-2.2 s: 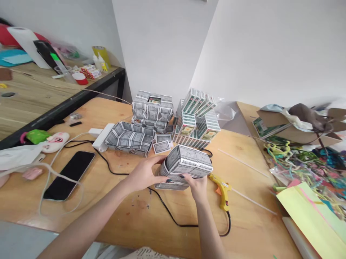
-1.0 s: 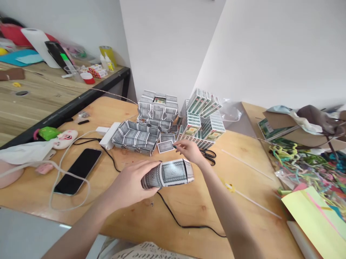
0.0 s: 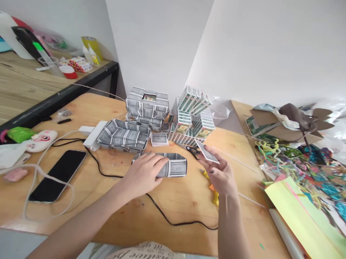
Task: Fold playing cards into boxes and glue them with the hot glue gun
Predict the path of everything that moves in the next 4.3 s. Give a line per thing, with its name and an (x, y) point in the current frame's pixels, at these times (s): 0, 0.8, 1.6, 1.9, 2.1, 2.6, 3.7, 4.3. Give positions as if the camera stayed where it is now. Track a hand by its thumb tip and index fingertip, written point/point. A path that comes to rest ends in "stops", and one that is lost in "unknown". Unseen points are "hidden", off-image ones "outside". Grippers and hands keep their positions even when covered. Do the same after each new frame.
gray patterned playing-card box: (164, 165) (166, 173) (165, 173) (163, 169) (161, 168) (161, 166) (163, 169) (164, 159)
ace of clubs playing card: (207, 152) (186, 153) (179, 154) (179, 150) (180, 151) (178, 145) (186, 153) (183, 175)
left hand: (159, 172)/(168, 161) (157, 178)/(171, 166) (156, 177)/(168, 160) (159, 173)/(169, 160) (165, 172)/(174, 157) (173, 153)/(173, 149) (178, 164)/(178, 165) (173, 175)/(176, 177)
right hand: (209, 165)/(205, 150) (190, 151)/(190, 161) (181, 159)/(176, 154) (176, 178)/(176, 151) (175, 179)/(177, 151) (177, 174)/(183, 151) (185, 167)/(188, 165) (186, 174)/(183, 173)

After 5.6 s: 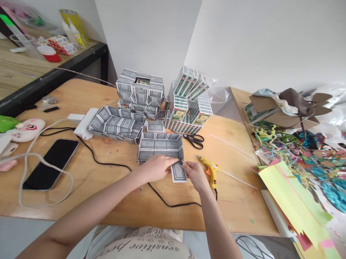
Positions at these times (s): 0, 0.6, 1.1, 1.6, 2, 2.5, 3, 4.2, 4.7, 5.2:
gray patterned playing-card box: (160, 147) (160, 146) (160, 145) (160, 145) (160, 144) (174, 156) (175, 154) (171, 165) (167, 163) (169, 164)
ace of clubs playing card: (178, 172) (178, 174) (179, 173) (177, 172) (176, 170) (193, 141) (190, 139) (160, 139) (154, 140) (156, 141)
left hand: (171, 169)/(180, 161) (169, 169)/(180, 164) (177, 167)/(182, 163) (177, 166)/(179, 164) (177, 161)/(179, 163) (189, 144)/(188, 139) (188, 138)/(179, 143) (164, 148)/(166, 137) (158, 144)/(158, 148) (159, 145)/(161, 149)
right hand: (179, 163)/(180, 171) (179, 165)/(176, 167) (179, 163)/(177, 167) (179, 164)/(176, 165) (181, 163)/(179, 169) (197, 143)/(197, 147) (194, 140)/(199, 151) (176, 153)/(181, 146) (174, 150)/(176, 150) (204, 171)/(215, 173)

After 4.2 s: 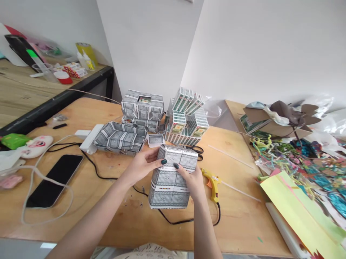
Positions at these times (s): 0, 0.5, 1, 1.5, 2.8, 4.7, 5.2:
gray patterned playing-card box: (172, 178) (168, 176) (170, 176) (172, 178) (153, 174) (155, 177) (155, 177)
ace of clubs playing card: (161, 152) (156, 153) (158, 153) (159, 155) (169, 157) stops
yellow hot glue gun: (213, 183) (213, 183) (212, 179) hidden (210, 172) stops
left hand: (166, 161)/(167, 150) (159, 157)/(159, 161) (160, 157)/(162, 161) (162, 158)/(164, 162) (170, 156)/(172, 151) (168, 154)/(170, 159) unknown
right hand: (177, 165)/(181, 158) (175, 162)/(177, 162) (205, 183)/(216, 185) unknown

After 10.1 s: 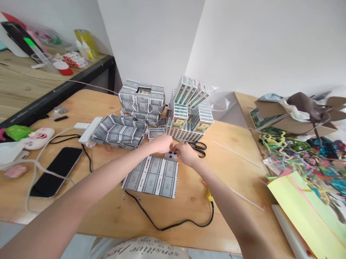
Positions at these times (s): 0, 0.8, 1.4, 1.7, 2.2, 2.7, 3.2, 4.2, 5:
gray patterned playing-card box: (152, 176) (152, 176) (152, 177) (152, 178) (153, 178) (152, 179) (151, 177) (151, 177) (170, 177)
ace of clubs playing card: (171, 156) (171, 156) (172, 157) (173, 158) (173, 158) (173, 158) (172, 156) (171, 157) (159, 152)
left hand: (169, 150)/(170, 152) (163, 149)/(169, 153) (167, 151)/(169, 153) (166, 152)/(170, 154) (168, 153)/(173, 152) (167, 152)/(172, 153) (169, 152)/(171, 155) (167, 157)/(171, 157) (159, 157)/(161, 148)
right hand: (179, 151)/(173, 154) (180, 151)/(174, 153) (179, 151)/(174, 154) (180, 152)/(175, 154) (179, 154)/(175, 153) (178, 154)/(175, 153) (182, 156)/(180, 156) (169, 192)/(176, 178) (181, 159)/(186, 151)

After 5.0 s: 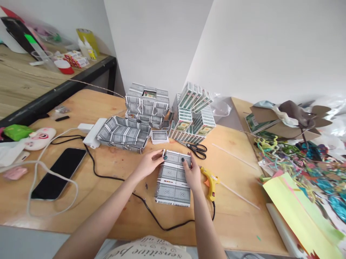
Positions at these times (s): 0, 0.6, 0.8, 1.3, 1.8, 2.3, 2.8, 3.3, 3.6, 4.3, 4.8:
left hand: (164, 158)/(165, 150) (163, 157)/(166, 161) (163, 156)/(166, 161) (164, 156)/(165, 148) stops

